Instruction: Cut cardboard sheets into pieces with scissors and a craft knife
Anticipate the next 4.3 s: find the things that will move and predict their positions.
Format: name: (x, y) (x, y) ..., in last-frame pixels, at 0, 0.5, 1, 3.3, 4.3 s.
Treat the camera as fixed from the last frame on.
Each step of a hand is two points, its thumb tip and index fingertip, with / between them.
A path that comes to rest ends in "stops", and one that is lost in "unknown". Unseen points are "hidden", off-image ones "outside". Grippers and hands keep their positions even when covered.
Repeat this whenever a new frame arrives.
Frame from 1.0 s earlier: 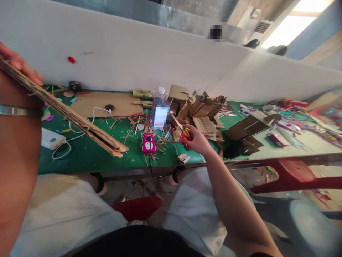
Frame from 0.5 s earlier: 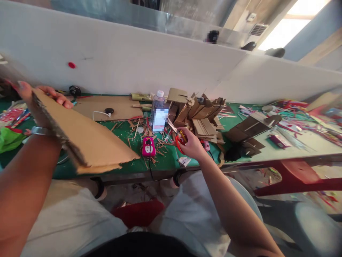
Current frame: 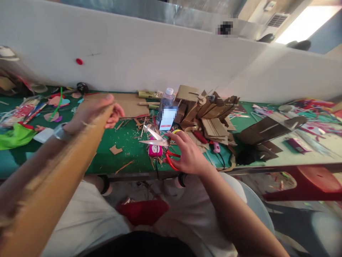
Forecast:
large folded brown cardboard sheet: (56, 189) (115, 206) (112, 181) hidden (130, 167)
scissors with red and yellow handles: (166, 144) (171, 153) (176, 159) (199, 181) (186, 181)
left hand: (115, 91)/(121, 114) (156, 140)/(146, 151) (114, 111)/(112, 114) unknown
right hand: (167, 155)/(164, 135) (174, 162)/(167, 146) (167, 163)/(166, 146) (211, 176)/(193, 194) (192, 180)/(177, 187)

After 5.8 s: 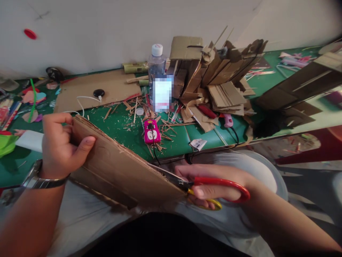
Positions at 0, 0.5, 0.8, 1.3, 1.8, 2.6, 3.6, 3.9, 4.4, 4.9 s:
large folded brown cardboard sheet: (123, 171) (123, 171) (122, 172) (122, 172) (120, 175) (123, 181) (118, 162) (120, 158) (124, 177) (115, 194)
scissors with red and yellow handles: (193, 186) (192, 182) (191, 182) (190, 182) (199, 186) (205, 189) (183, 151) (186, 139) (185, 134) (186, 142)
left hand: (97, 141)/(71, 121) (96, 136)/(73, 119) (94, 138)/(72, 118) (95, 139)/(72, 119) (104, 147)/(85, 125) (109, 153)/(91, 135) (105, 137)/(98, 119) (88, 125)/(82, 112) (97, 119)/(98, 116) (103, 123)/(104, 124)
right hand: (195, 195)/(190, 193) (188, 188)/(191, 188) (188, 189)/(190, 189) (191, 197)/(189, 189) (197, 186)/(197, 190) (207, 198)/(211, 204) (197, 165)/(171, 157) (172, 155)/(175, 141) (165, 156)/(176, 130) (175, 181)/(177, 140)

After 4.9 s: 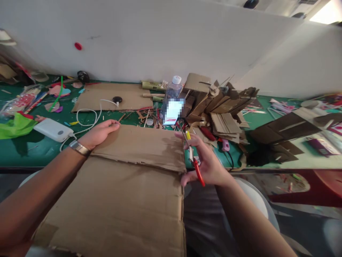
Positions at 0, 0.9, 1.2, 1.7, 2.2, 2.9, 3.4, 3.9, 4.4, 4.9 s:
large folded brown cardboard sheet: (123, 189) (145, 157) (147, 140) (144, 139) (144, 142) (147, 152) stops
scissors with red and yellow handles: (192, 153) (215, 132) (225, 125) (205, 159) (217, 161) (207, 160) (209, 162) (205, 159) (209, 161) (196, 154)
left hand: (121, 125)/(120, 126) (124, 125)/(127, 124) (117, 119)/(121, 115) (116, 118)/(119, 114) (117, 120)/(116, 111) (125, 126)/(125, 115) (126, 127)/(125, 116) unknown
right hand: (180, 185)/(185, 150) (206, 126)/(202, 127) (204, 128)/(211, 121) (200, 169)/(190, 152) (210, 170)/(214, 158) (207, 169)/(206, 161) (206, 168)/(209, 164) (204, 167)/(205, 163) (209, 167)/(207, 160) (200, 164)/(197, 152)

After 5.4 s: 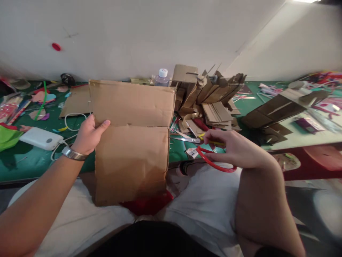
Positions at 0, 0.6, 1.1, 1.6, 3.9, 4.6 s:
large folded brown cardboard sheet: (133, 139) (138, 145) (136, 146) (140, 149) (128, 180) (128, 188)
scissors with red and yellow handles: (200, 144) (193, 151) (190, 149) (190, 133) (172, 148) (167, 174)
left hand: (112, 120)/(109, 112) (117, 125)/(116, 115) (116, 125)/(114, 117) (117, 129)/(101, 102) unknown
right hand: (204, 154)/(206, 147) (200, 159)/(191, 148) (197, 157)/(189, 146) (184, 143)/(182, 118) (174, 150)/(159, 147) (171, 188)/(155, 172)

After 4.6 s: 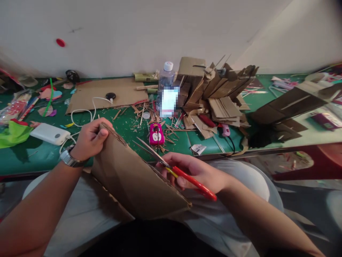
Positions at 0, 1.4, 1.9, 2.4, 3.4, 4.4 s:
large folded brown cardboard sheet: (134, 182) hidden hidden (132, 159) (132, 163) (144, 172)
scissors with red and yellow handles: (174, 170) (246, 174) (222, 174) (202, 169) (187, 170) (178, 184)
right hand: (178, 184)/(161, 167) (266, 183)/(227, 180) (247, 196)/(205, 180) (217, 178)/(188, 175) (205, 183)/(179, 184) (180, 200)/(153, 188)

